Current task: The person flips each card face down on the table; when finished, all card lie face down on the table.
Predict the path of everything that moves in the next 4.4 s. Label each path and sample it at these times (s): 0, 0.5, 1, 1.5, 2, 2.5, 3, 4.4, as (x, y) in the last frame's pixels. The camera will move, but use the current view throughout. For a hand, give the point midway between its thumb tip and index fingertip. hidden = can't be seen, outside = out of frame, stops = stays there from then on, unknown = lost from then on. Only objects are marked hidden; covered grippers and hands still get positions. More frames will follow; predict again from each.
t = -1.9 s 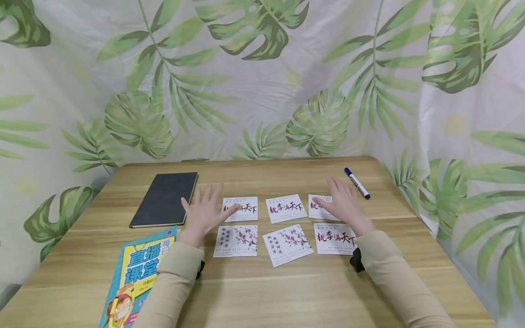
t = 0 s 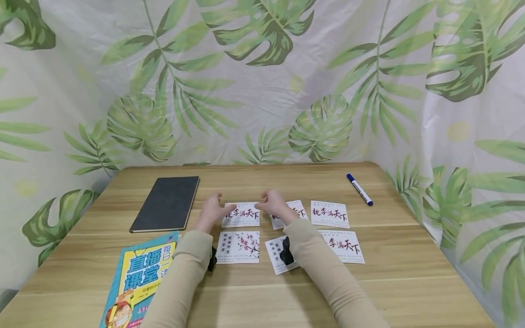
left hand: (219, 198) (222, 210) (222, 211) (223, 210) (215, 202) (218, 198) (224, 193) (220, 210)
right hand: (250, 201) (246, 207) (244, 208) (244, 208) (243, 207) (240, 210) (233, 204) (246, 205)

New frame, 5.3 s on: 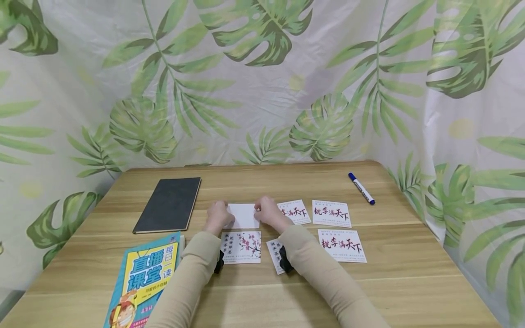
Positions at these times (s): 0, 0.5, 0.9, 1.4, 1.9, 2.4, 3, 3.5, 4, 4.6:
left hand: (220, 210) (244, 201) (262, 207) (266, 213) (266, 212) (262, 202) (264, 200) (270, 197) (273, 200) (272, 201)
right hand: (247, 210) (276, 196) (292, 201) (290, 208) (288, 207) (288, 205) (285, 207) (276, 199) (272, 192) (281, 188)

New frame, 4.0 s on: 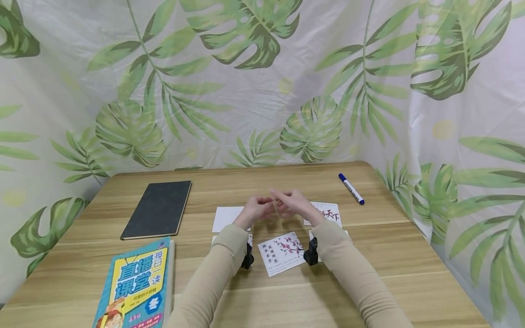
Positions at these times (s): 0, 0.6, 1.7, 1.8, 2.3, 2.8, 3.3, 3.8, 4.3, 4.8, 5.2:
left hand: (264, 202) (264, 203) (257, 211) (258, 209) (286, 203) (297, 208) (296, 212) (296, 212) (298, 208) stops
right hand: (263, 194) (271, 190) (283, 210) (285, 207) (321, 199) (324, 207) (322, 207) (322, 209) (323, 210) (325, 208) (326, 199)

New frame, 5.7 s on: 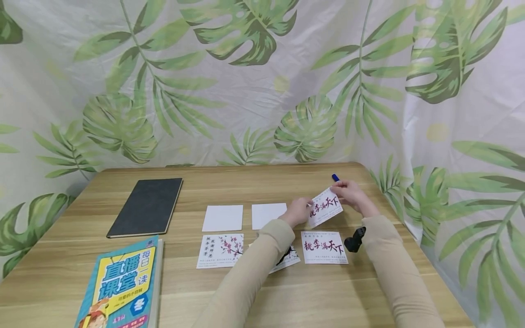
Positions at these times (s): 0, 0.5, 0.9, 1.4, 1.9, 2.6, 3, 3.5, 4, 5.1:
white card with red calligraphy: (324, 207) (322, 202) (316, 205) (312, 208) (313, 213) stops
white card with red calligraphy: (324, 248) (324, 248) (324, 248) (324, 248) (324, 248) (324, 248) (324, 248) (324, 248) (317, 254) (320, 261)
left hand: (301, 205) (301, 192) (296, 190) (295, 195) (291, 211) (297, 215) (302, 226) (296, 235) (295, 243) (297, 247)
right hand: (319, 188) (313, 182) (305, 190) (304, 200) (306, 210) (308, 208) (321, 218) (327, 236) (323, 242) (325, 248)

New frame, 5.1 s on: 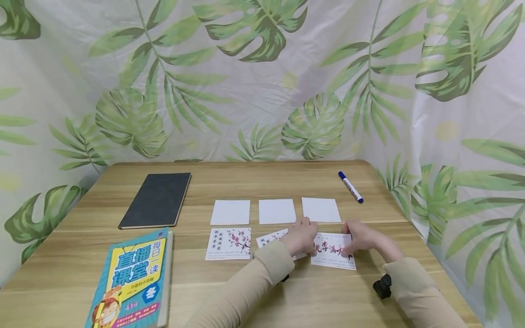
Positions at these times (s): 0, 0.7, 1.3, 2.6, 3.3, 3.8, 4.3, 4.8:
white card with red calligraphy: (333, 250) (334, 249) (339, 241) (338, 237) (333, 244) (334, 248) stops
left hand: (304, 242) (307, 243) (313, 242) (322, 224) (308, 236) (301, 242) (312, 245) (283, 231)
right hand: (332, 243) (337, 234) (339, 224) (325, 232) (325, 241) stops

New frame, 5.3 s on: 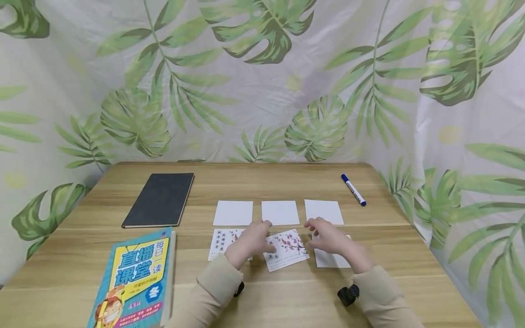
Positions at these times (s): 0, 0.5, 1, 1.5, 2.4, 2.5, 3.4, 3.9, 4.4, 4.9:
white card with plum blossom print: (285, 250) (285, 249) (285, 250) (285, 251) (286, 251) (287, 250) (295, 238) (288, 240) (285, 244) (285, 247)
left hand: (264, 238) (260, 245) (260, 246) (260, 245) (261, 246) (262, 246) (278, 229) (268, 229) (261, 234) (259, 241)
right hand: (295, 235) (283, 234) (282, 240) (281, 240) (286, 239) (286, 237) (283, 215) (275, 229) (279, 237) (283, 239)

